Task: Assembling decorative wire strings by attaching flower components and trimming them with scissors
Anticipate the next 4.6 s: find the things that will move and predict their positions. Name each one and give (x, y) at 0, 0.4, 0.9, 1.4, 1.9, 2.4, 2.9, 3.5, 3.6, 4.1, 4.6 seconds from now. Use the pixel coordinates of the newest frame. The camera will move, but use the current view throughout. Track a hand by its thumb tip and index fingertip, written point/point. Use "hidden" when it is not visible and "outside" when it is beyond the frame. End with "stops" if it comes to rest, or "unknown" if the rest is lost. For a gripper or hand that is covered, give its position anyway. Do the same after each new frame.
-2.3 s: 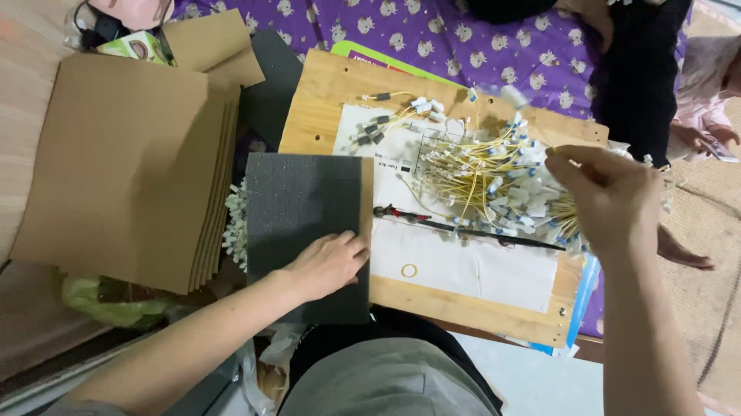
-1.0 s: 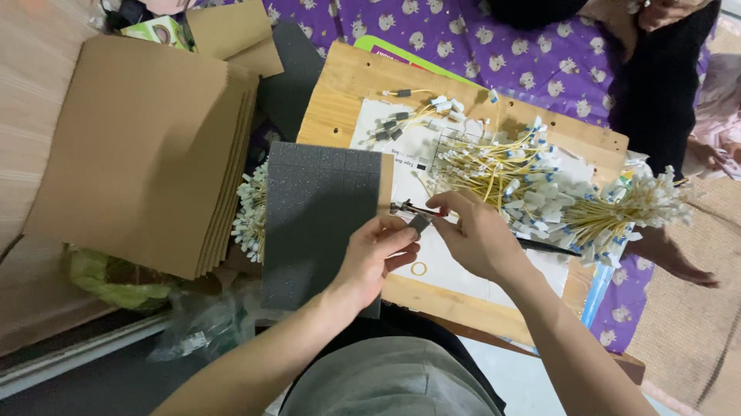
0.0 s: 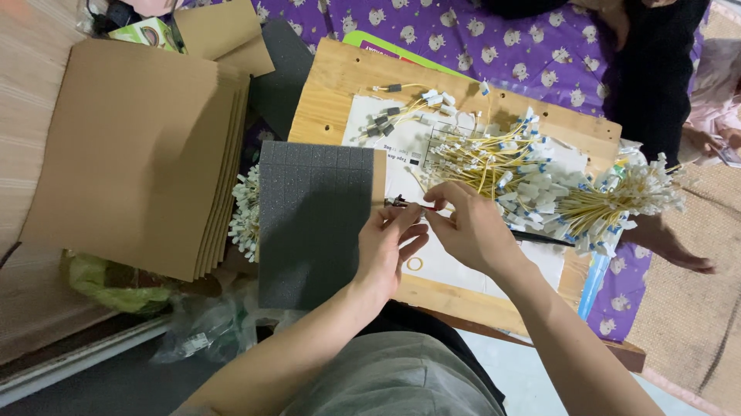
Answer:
yellow wire with white connectors: (421, 207) (424, 216) (430, 222) (428, 226) (439, 217) (395, 120) hidden hidden hidden hidden hidden
small gray foam piece: (415, 213) (418, 202) (420, 217) (416, 225) (392, 169) (376, 132) hidden hidden hidden hidden hidden
yellow wire with white connectors: hidden hidden hidden hidden hidden hidden (443, 204) (420, 207) (420, 209) stops
small gray foam piece: hidden hidden hidden hidden hidden hidden (369, 169) (388, 199) (404, 218) (414, 215) (414, 200)
left hand: (415, 206)/(405, 215) (374, 182)/(419, 210) (401, 212)/(410, 177) (405, 222)/(411, 172) (431, 209)/(445, 200) (374, 168)/(389, 158) (362, 180)/(360, 166) (388, 213)/(378, 216) (403, 230)/(393, 231) (418, 219)/(405, 227) (379, 183)/(427, 215)
right hand: (430, 216)/(427, 202) (430, 218)/(434, 214) (440, 228)/(434, 227) (429, 232)/(433, 233) (450, 220)/(452, 227) (487, 180)/(492, 183) (456, 209)/(452, 202) (428, 216)/(421, 208) (433, 218)/(422, 208) (432, 216)/(422, 204) (427, 216)/(427, 216)

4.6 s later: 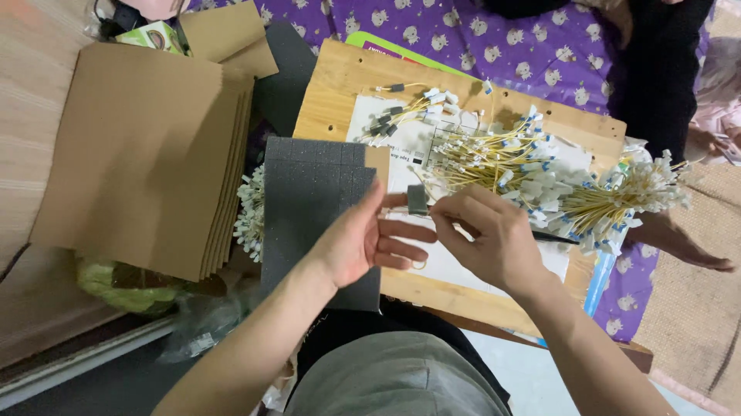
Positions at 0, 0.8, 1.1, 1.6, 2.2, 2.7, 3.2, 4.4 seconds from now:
yellow wire with white connectors: (426, 211) (437, 224) (442, 219) (403, 120) hidden hidden hidden hidden
small gray foam piece: (417, 199) (428, 221) (406, 179) (382, 132) hidden hidden hidden hidden
yellow wire with white connectors: hidden hidden hidden hidden (415, 207) (422, 209) (424, 209) (442, 215)
small gray foam piece: hidden hidden hidden hidden (357, 183) (394, 221) (415, 218) (431, 226)
left hand: (382, 182)/(430, 214) (426, 234)/(425, 181) (429, 215)/(441, 202) (370, 173)/(382, 163) (373, 196)/(361, 180) (390, 228)/(380, 229) (415, 227)/(406, 230) (421, 213)/(434, 208)
right hand: (430, 215)/(429, 214) (444, 226)/(444, 229) (459, 224)/(454, 222) (502, 192)/(503, 180) (421, 214)/(418, 208) (429, 214)/(425, 207) (431, 219)/(421, 204) (445, 222)/(445, 219)

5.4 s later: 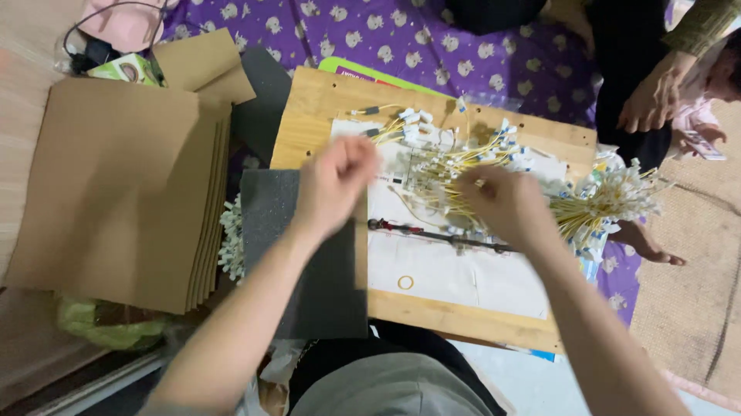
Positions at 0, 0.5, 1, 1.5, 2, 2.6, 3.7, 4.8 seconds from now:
yellow wire with white connectors: hidden (508, 158) (481, 186) (410, 232) (406, 230) (406, 228) (411, 230) (404, 258)
small gray foam piece: hidden hidden (345, 233) (354, 233) (397, 239) (396, 233) (401, 221) (394, 252)
yellow wire with white connectors: hidden hidden hidden (434, 238) (432, 233) (433, 231) (448, 241) (439, 261)
left hand: (377, 170)/(376, 161) (345, 235)/(354, 209) (348, 249)/(342, 227) (357, 241)/(336, 239) (401, 247)/(386, 252) (404, 229)/(390, 240) (360, 208)/(407, 229) (403, 271)/(407, 232)
right hand: (458, 197)/(454, 189) (511, 160)/(508, 154) (480, 184)/(475, 176) (413, 241)/(414, 232) (416, 239)/(411, 235) (416, 238)/(414, 230) (417, 242)/(418, 240) (416, 262)/(416, 267)

